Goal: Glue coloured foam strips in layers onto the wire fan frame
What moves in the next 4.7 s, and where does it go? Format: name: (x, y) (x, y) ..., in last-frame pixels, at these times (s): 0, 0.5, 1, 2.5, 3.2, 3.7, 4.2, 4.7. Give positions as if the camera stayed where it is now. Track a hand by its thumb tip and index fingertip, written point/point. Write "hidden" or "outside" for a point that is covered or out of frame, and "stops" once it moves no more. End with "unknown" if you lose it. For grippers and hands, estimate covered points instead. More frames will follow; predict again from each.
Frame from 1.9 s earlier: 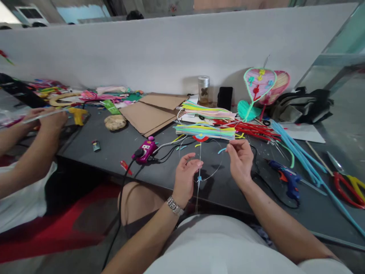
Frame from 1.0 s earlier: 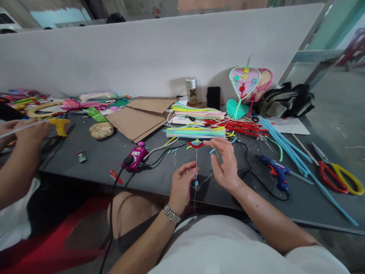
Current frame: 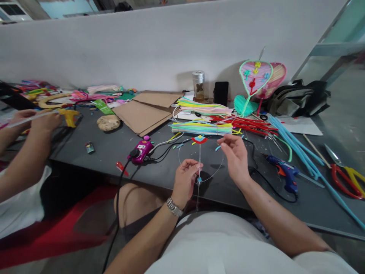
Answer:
mint green fuzzy strip: (288, 148) (288, 148) (288, 148) (288, 148) (288, 148) (276, 145) (256, 141) (196, 165)
left hand: (202, 165)/(196, 164) (198, 164)/(192, 162) (195, 168)/(189, 158) (192, 168)/(188, 157) (195, 171)/(189, 165) (186, 168)/(183, 163) (197, 164)/(197, 157) (193, 166)/(194, 165)
right hand: (222, 144)/(223, 139) (212, 152)/(212, 154) (235, 135)/(230, 134) (233, 131)/(230, 131) (232, 129)/(230, 130) unknown

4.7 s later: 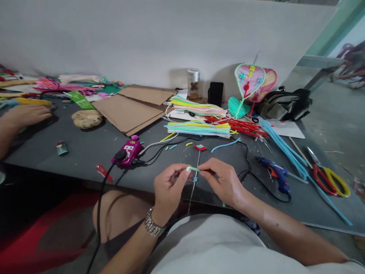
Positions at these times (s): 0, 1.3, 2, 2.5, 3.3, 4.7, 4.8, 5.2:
mint green fuzzy strip: (194, 169) (217, 186) (189, 181) (198, 175) (210, 167) (219, 148) (217, 148) (197, 153)
bundle of pastel yellow, blue and green strips: (199, 129) (199, 129) (199, 129) (199, 129) (206, 103) (193, 120) stops
left hand: (191, 170)/(191, 168) (195, 164)/(197, 167) (191, 175)/(183, 181) (192, 168)/(189, 176) (187, 109)/(192, 99) (192, 147)/(194, 147) (192, 147)/(192, 146) (187, 151)/(184, 149)
right hand: (202, 171)/(197, 172) (218, 169)/(217, 171) (195, 184)/(203, 185) unknown

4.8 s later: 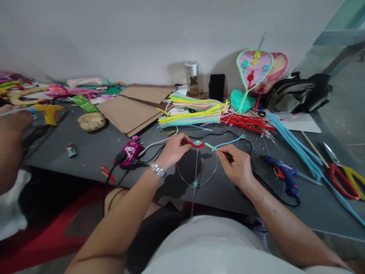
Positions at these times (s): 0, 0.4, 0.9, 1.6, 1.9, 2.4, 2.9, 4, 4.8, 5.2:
wire fan frame with coloured layers: (197, 164) (189, 173) (185, 171) (190, 177) (191, 180) (194, 183) (197, 182) (196, 178) (193, 179) (192, 179)
mint green fuzzy strip: (214, 149) (192, 155) (186, 151) (190, 155) (190, 161) (198, 168) (206, 166) (201, 164) (204, 168) (195, 166)
left hand: (191, 146)/(191, 146) (182, 153)/(180, 150) (175, 145)/(175, 155) (191, 152)/(190, 150) (194, 156)/(191, 155) (194, 157)/(188, 161) (196, 156)/(191, 160) (194, 153)/(188, 157) (192, 157)/(188, 156) (193, 159)/(189, 156)
right hand: (219, 153)/(217, 155) (198, 158)/(197, 165) (191, 154)/(190, 160) (196, 160)/(194, 169) (196, 168)/(192, 171) (206, 174)/(201, 175) (207, 164)/(210, 163) (205, 165)/(206, 168) (210, 163)/(209, 168) (199, 169)/(199, 172)

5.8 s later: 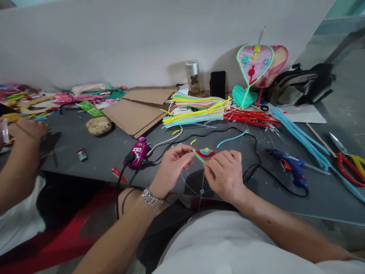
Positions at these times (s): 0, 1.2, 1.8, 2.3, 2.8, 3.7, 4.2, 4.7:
wire fan frame with coloured layers: (204, 174) (204, 174) (201, 173) (200, 174) (199, 175) (198, 176) (194, 175) (194, 178)
left hand: (197, 153)/(195, 153) (199, 151)/(195, 157) (196, 149)/(191, 149) (194, 153)/(192, 152) (192, 155)/(194, 151) (192, 157)/(193, 154) (190, 155)/(191, 154) (190, 160)/(189, 157)
right hand: (207, 163)/(209, 171) (214, 156)/(211, 155) (211, 154)/(210, 156) (212, 155)/(209, 158) (210, 155)/(208, 157) (207, 155)/(206, 157) (205, 155)/(203, 158) (204, 156)/(202, 159)

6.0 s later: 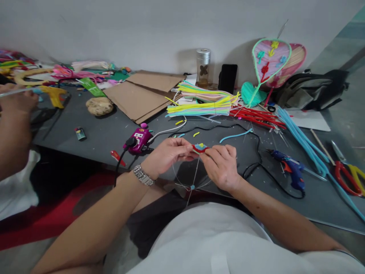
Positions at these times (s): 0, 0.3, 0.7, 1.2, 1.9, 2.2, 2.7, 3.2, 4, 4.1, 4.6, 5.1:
wire fan frame with coloured layers: (196, 168) (197, 168) (196, 169) (198, 163) (204, 163) (206, 165) (203, 165) (197, 163) (196, 162) (197, 162) (199, 166) (198, 167)
mint green fuzzy strip: (198, 154) (199, 154) (200, 154) (203, 150) (206, 150) (208, 152) (206, 153) (205, 155) (202, 154) (203, 154) (203, 158) (207, 165)
left hand: (195, 147)/(189, 150) (198, 147)/(192, 150) (200, 147)/(192, 150) (197, 143)/(192, 146) (203, 153)/(204, 151) (207, 153)/(207, 154) (205, 152)/(201, 157) (203, 156)/(201, 159) (201, 153)/(197, 157) (202, 154)/(198, 158) (204, 156)/(200, 161) (206, 163)/(201, 168)
right hand: (203, 158)/(198, 159) (204, 158)/(201, 160) (203, 159)/(204, 162) (207, 146)/(204, 143) (212, 148)/(209, 143) (214, 150)/(210, 146) (213, 155)/(211, 156) (211, 152)/(212, 158) (213, 153)/(210, 153) (213, 153)/(210, 153) (215, 156)/(211, 159) (214, 163)/(213, 165)

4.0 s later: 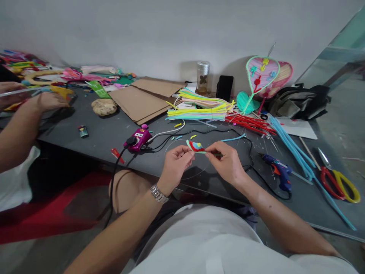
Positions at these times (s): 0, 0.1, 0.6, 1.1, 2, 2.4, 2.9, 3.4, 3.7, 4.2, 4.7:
wire fan frame with coloured layers: (191, 161) (192, 161) (193, 164) (192, 164) (195, 167) (194, 163) (214, 163) (202, 155) (198, 157) (200, 165) (201, 167)
mint green fuzzy strip: (197, 153) (197, 153) (198, 156) (201, 163) (204, 160) (205, 156) (214, 156) (187, 174) (184, 168) (184, 161) (186, 165)
left hand: (196, 152)/(193, 155) (196, 153)/(193, 157) (198, 154)/(195, 160) (199, 161)/(195, 165) (202, 157)/(197, 163) (200, 152)/(196, 159) (203, 149)/(200, 149) (179, 155)/(182, 156) (182, 157)/(181, 155) (184, 158)/(186, 156) (183, 159)/(183, 157)
right hand: (207, 153)/(205, 153) (207, 153)/(204, 153) (208, 155)/(205, 158) (207, 161)/(206, 163) (207, 164)/(208, 162) (209, 156)/(209, 152) (215, 174)/(211, 174) (199, 180)/(197, 184) (193, 181)/(192, 185) (198, 153)/(195, 154) (186, 155)/(189, 157)

